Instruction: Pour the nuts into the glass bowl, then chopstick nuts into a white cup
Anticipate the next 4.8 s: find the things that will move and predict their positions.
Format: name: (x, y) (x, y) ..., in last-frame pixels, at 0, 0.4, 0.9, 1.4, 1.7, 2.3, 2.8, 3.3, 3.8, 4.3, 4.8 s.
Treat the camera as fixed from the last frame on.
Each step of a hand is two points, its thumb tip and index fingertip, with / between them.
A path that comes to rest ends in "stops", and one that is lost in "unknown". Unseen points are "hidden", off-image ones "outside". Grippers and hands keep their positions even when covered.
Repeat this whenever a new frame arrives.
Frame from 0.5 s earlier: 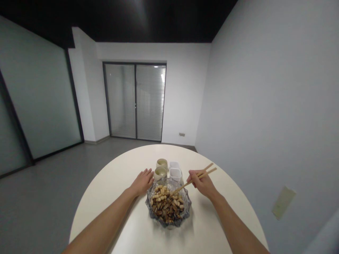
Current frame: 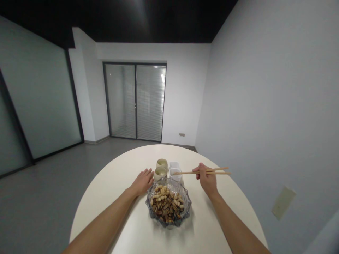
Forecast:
pair of wooden chopsticks: (201, 172) (200, 170) (201, 170) (196, 176) (195, 177) (194, 177) (202, 172) (202, 171) (204, 172) (196, 177) (195, 178)
small nut: (174, 174) (176, 166) hidden hidden hidden hidden hidden hidden hidden hidden hidden
pale peanut: hidden hidden hidden hidden hidden (170, 191) (174, 173) (176, 173) hidden hidden hidden
right hand: (200, 163)/(193, 172) (198, 162)/(191, 168) (200, 161)/(192, 168) (196, 165)/(188, 178) (192, 167)/(186, 181) (189, 168)/(184, 181) (202, 162)/(194, 172) (200, 161)/(193, 171) (205, 162)/(196, 172) (193, 166)/(189, 180) (188, 167)/(186, 181)

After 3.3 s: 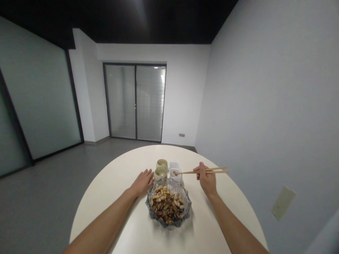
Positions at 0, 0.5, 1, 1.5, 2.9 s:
pair of wooden chopsticks: (202, 171) (204, 172) (196, 178) (195, 178) (200, 169)
right hand: (200, 162)/(193, 171) (205, 162)/(196, 172) (194, 166)/(189, 180) (189, 167)/(187, 182) (198, 161)/(191, 168)

